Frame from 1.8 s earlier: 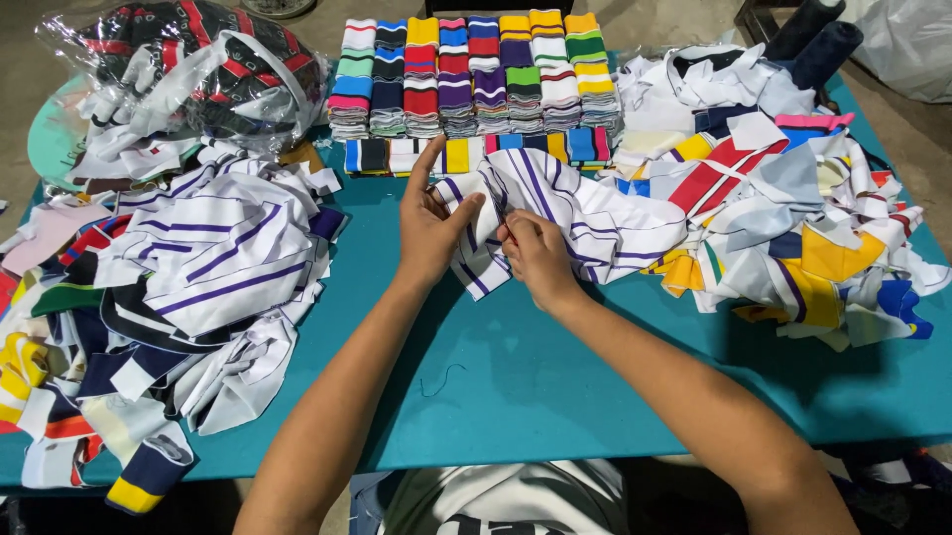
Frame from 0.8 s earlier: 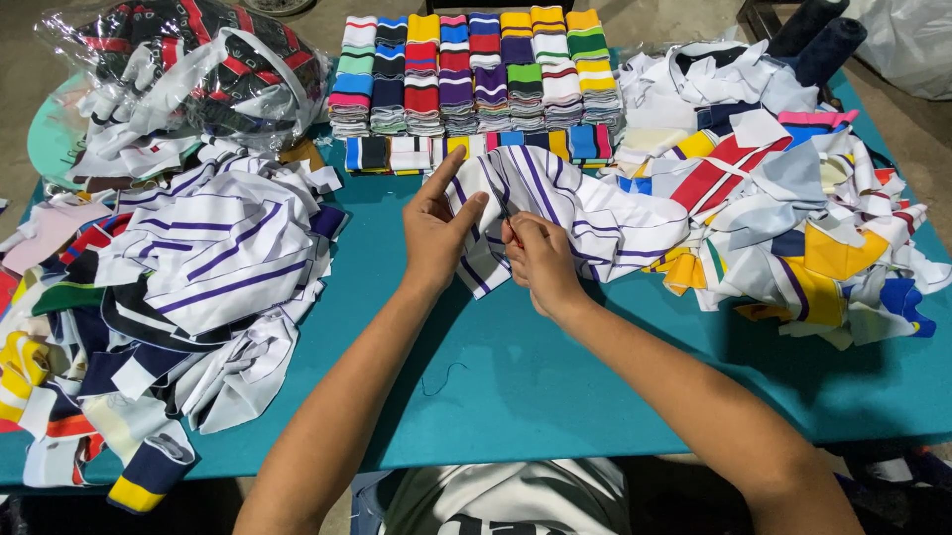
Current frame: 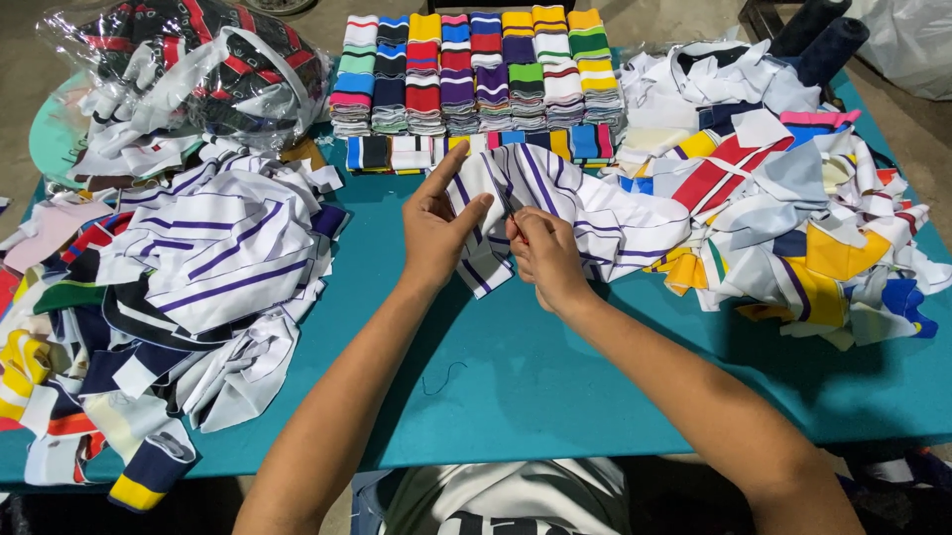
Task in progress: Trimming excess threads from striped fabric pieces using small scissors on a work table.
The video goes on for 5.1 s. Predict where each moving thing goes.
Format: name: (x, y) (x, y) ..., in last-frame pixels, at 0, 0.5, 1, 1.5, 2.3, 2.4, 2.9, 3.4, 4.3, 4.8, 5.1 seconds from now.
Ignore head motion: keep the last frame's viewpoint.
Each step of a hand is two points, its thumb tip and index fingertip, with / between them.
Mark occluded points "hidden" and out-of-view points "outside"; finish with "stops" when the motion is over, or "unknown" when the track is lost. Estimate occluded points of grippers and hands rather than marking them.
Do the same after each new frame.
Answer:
small red-handled thread scissors: (510, 217) (513, 217) (519, 219) (522, 218) (524, 221) (523, 221) (524, 222) (523, 222) (528, 223) stops
left hand: (490, 197)/(464, 141) (501, 204)/(473, 142) (505, 208)/(477, 147) (508, 208)/(478, 144) (515, 212)/(480, 141) (515, 214)/(481, 141) (516, 216)/(480, 140) (514, 215)/(477, 138) (518, 221)/(485, 141) stops
right hand: (515, 222)/(506, 240) (519, 219)/(508, 236) (522, 214)/(513, 235) (525, 211)/(515, 234) (525, 209)/(523, 236) (525, 206)/(528, 236) (525, 209)/(521, 235) (526, 211)/(517, 233) stops

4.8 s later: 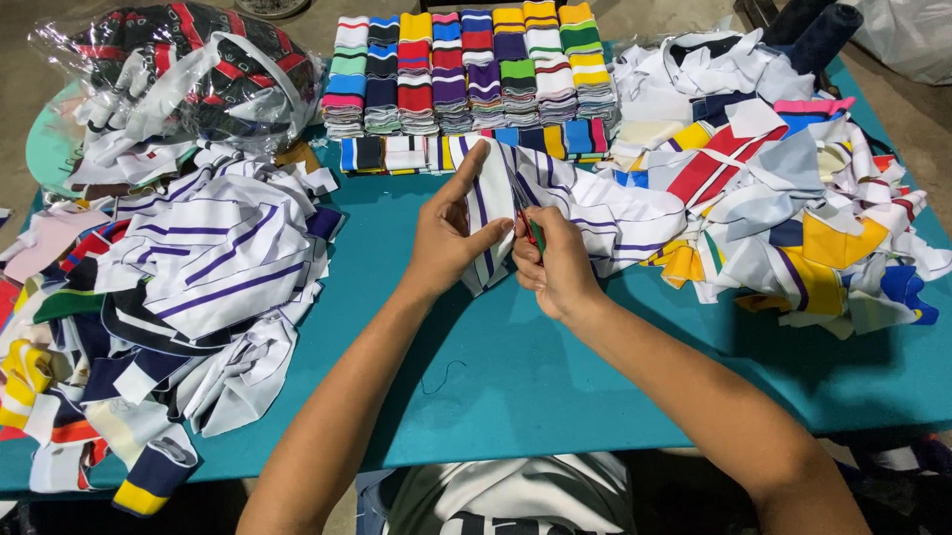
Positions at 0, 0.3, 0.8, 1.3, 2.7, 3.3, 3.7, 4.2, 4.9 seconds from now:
small red-handled thread scissors: (525, 221) (526, 221) (529, 221) (532, 221) (598, 164) (546, 194) (533, 225) (512, 230) (502, 222)
white fabric with purple stripes: (553, 199) (554, 199) (556, 199) (559, 199) (535, 203) (528, 205) (548, 195) stops
left hand: (514, 223)/(480, 141) (514, 222)/(478, 141) (519, 231)/(488, 145) (523, 240)/(498, 148) (432, 187)/(427, 143) (440, 186)/(451, 156) (477, 217)/(447, 147) (487, 219)/(443, 128) (475, 210)/(424, 116)
right hand: (526, 211)/(516, 231) (525, 211)/(517, 234) (529, 210)/(520, 233) (533, 205)/(524, 228) (578, 165)/(571, 161) (549, 186)/(542, 219) (527, 200)/(537, 243) (511, 205)/(504, 240) (506, 207)/(497, 236)

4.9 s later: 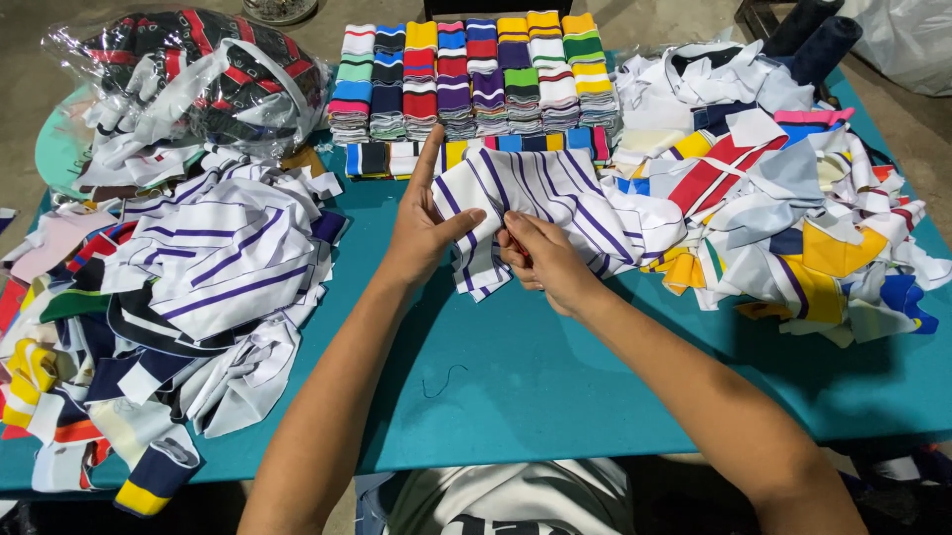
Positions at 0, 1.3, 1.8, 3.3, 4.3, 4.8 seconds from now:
small red-handled thread scissors: (506, 227) (504, 225) (505, 221) (513, 215) (518, 208) (571, 200)
white fabric with purple stripes: (550, 201) (550, 201) (550, 201) (554, 204) (558, 202) (534, 213)
left hand: (479, 215)/(429, 122) (481, 210)/(433, 120) (480, 215)/(437, 123) (500, 234)/(462, 131) (509, 248)/(484, 140) (466, 194)/(459, 157)
right hand: (509, 212)/(500, 241) (506, 211)/(504, 243) (507, 208)/(501, 238) (513, 207)/(506, 237) (518, 202)/(514, 234) (540, 196)/(545, 202)

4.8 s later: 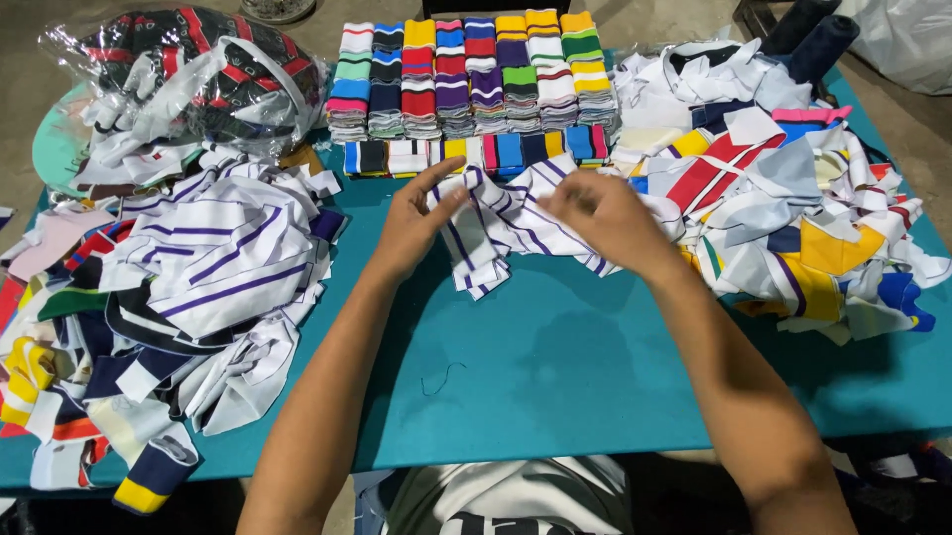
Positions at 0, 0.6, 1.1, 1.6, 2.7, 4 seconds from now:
small red-handled thread scissors: (573, 198) (598, 165) (648, 132) (609, 156) (504, 223) (505, 211)
white fabric with purple stripes: (535, 211) (535, 206) (565, 210) (539, 204) (551, 202) (554, 198)
left hand: (467, 192)/(460, 155) (450, 179)/(442, 136) (472, 244)/(464, 219) (453, 179)/(468, 186) (470, 211)/(456, 137) (483, 215)/(477, 148)
right hand: (541, 194)/(546, 200) (569, 174)/(586, 154) (643, 146)/(632, 151) (605, 172)/(614, 145) (506, 203)/(508, 244) (508, 202)/(492, 223)

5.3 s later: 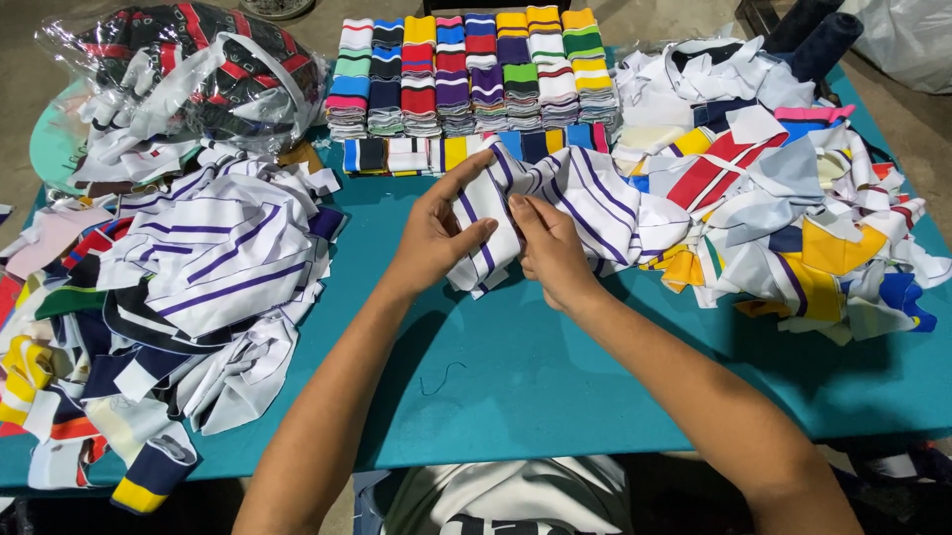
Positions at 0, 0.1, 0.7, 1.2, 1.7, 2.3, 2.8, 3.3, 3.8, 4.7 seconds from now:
small red-handled thread scissors: (512, 204) (512, 202) (515, 202) (510, 222) (548, 219) (500, 250) (488, 244) (502, 243) (505, 220) (504, 218)
left hand: (494, 227)/(486, 154) (495, 227)/(487, 154) (500, 231)/(494, 156) (482, 217)/(476, 154) (428, 193)/(426, 154) (474, 201)/(457, 154) (445, 189)/(449, 193) (452, 176)/(455, 176) (486, 207)/(469, 180) (486, 210)/(472, 178)
right hand: (512, 196)/(501, 226) (511, 195)/(501, 224) (513, 194)/(509, 231) (514, 206)/(511, 238) (533, 211)/(539, 228) (504, 229)/(489, 253) (501, 231)/(490, 266) (503, 215)/(502, 263) (508, 203)/(505, 245) (507, 211)/(487, 224)

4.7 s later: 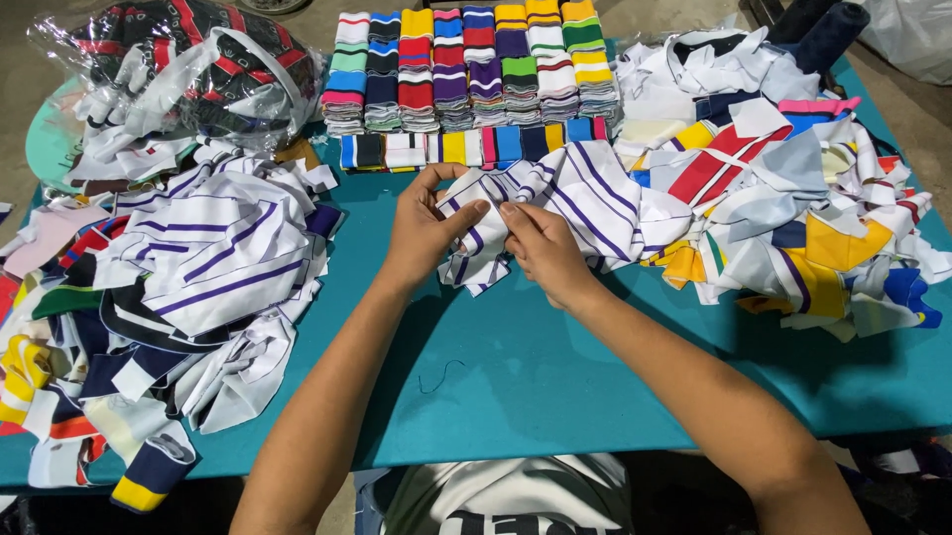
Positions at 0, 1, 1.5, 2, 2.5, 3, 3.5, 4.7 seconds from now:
small red-handled thread scissors: (503, 214) (505, 212) (505, 212) (506, 213) (506, 214) (507, 212) (509, 216) (570, 181)
left hand: (485, 207)/(471, 174) (488, 212)/(475, 176) (495, 218)/(489, 178) (494, 220)/(491, 180) (499, 222)/(498, 183) (501, 225)/(500, 183) (502, 230)/(504, 180) (455, 243)/(464, 232)
right hand: (506, 207)/(486, 220) (507, 206)/(490, 227) (504, 202)/(493, 232) (507, 207)/(491, 226) (508, 207)/(496, 233) (508, 204)/(508, 239) (509, 204)/(511, 238) (569, 192)/(569, 184)

